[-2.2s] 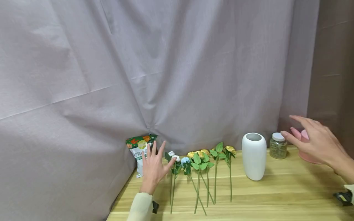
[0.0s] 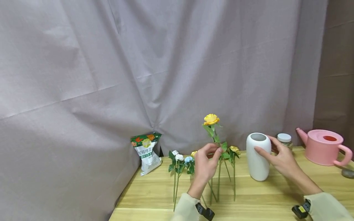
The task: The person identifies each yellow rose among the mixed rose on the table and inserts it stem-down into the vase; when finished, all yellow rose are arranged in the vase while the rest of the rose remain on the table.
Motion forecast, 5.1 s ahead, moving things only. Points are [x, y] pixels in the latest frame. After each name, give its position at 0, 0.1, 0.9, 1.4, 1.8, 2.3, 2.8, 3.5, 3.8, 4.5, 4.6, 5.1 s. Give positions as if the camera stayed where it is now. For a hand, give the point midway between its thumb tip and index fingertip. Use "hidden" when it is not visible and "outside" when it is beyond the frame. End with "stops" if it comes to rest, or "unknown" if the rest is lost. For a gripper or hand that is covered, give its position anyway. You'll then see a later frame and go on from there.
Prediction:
yellow rose: [211, 120] [211, 116] [218, 93] [254, 103] [265, 122] [269, 123] stops
yellow rose: [208, 152] [208, 152] [208, 152] [208, 152] [208, 152] [208, 152] [208, 152] [208, 152] [208, 153] [212, 140] [213, 136] [213, 122]
left hand: [227, 146] [229, 142] [244, 114] [262, 129] [263, 133] [242, 140] [214, 156] [218, 171] [218, 171] [219, 161] [218, 158] [220, 147]

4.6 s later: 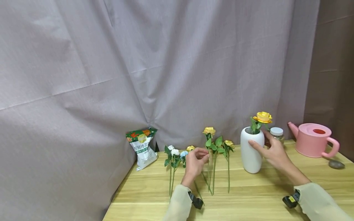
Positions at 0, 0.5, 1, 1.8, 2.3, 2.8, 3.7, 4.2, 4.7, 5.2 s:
yellow rose: [209, 131] [209, 117] [211, 95] [205, 87] [226, 95] [233, 108] [247, 118] stops
left hand: [214, 153] [215, 142] [221, 123] [229, 107] [242, 116] [247, 123] [235, 134] [218, 150] [219, 159] [221, 163]

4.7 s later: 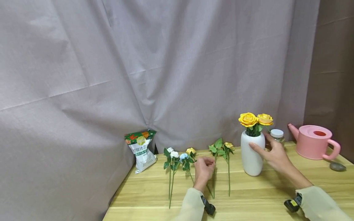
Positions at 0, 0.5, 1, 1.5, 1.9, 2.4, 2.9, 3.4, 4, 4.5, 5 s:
yellow rose: [218, 146] [218, 146] [218, 144] [221, 135] [214, 118] [212, 94] [222, 86] [236, 94] [258, 110] [263, 122] [260, 127]
left hand: [220, 162] [221, 165] [222, 163] [224, 157] [225, 143] [230, 122] [243, 113] [250, 119] [256, 129] [260, 131] [255, 135]

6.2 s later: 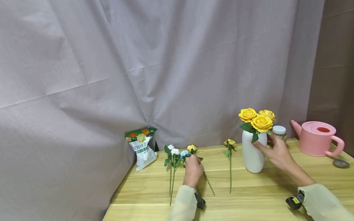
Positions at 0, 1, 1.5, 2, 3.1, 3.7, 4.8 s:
yellow rose: [191, 149] [209, 128] [204, 111] [201, 89] [240, 105] [232, 114] [250, 117]
left hand: [205, 164] [218, 151] [221, 136] [229, 110] [251, 121] [245, 130] [252, 127]

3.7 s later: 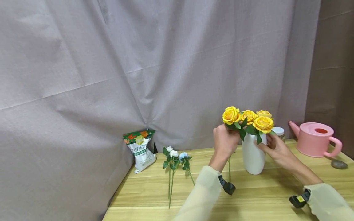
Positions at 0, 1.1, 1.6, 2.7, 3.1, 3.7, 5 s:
yellow rose: [231, 115] [250, 119] [249, 117] [244, 120] [244, 114] stops
yellow rose: [229, 144] [229, 144] [229, 144] [229, 144] [229, 144] [229, 144] [223, 122]
left hand: [244, 132] [251, 128] [252, 130] [251, 128] [241, 134] [234, 164] [230, 152]

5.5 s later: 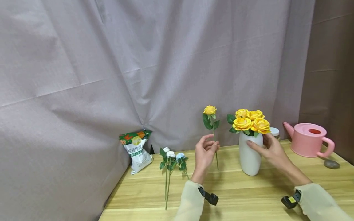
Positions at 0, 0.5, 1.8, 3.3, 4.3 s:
yellow rose: [210, 111] [211, 108] [199, 95] [237, 114] [242, 116]
left hand: [221, 139] [223, 135] [229, 113] [247, 130] [249, 115]

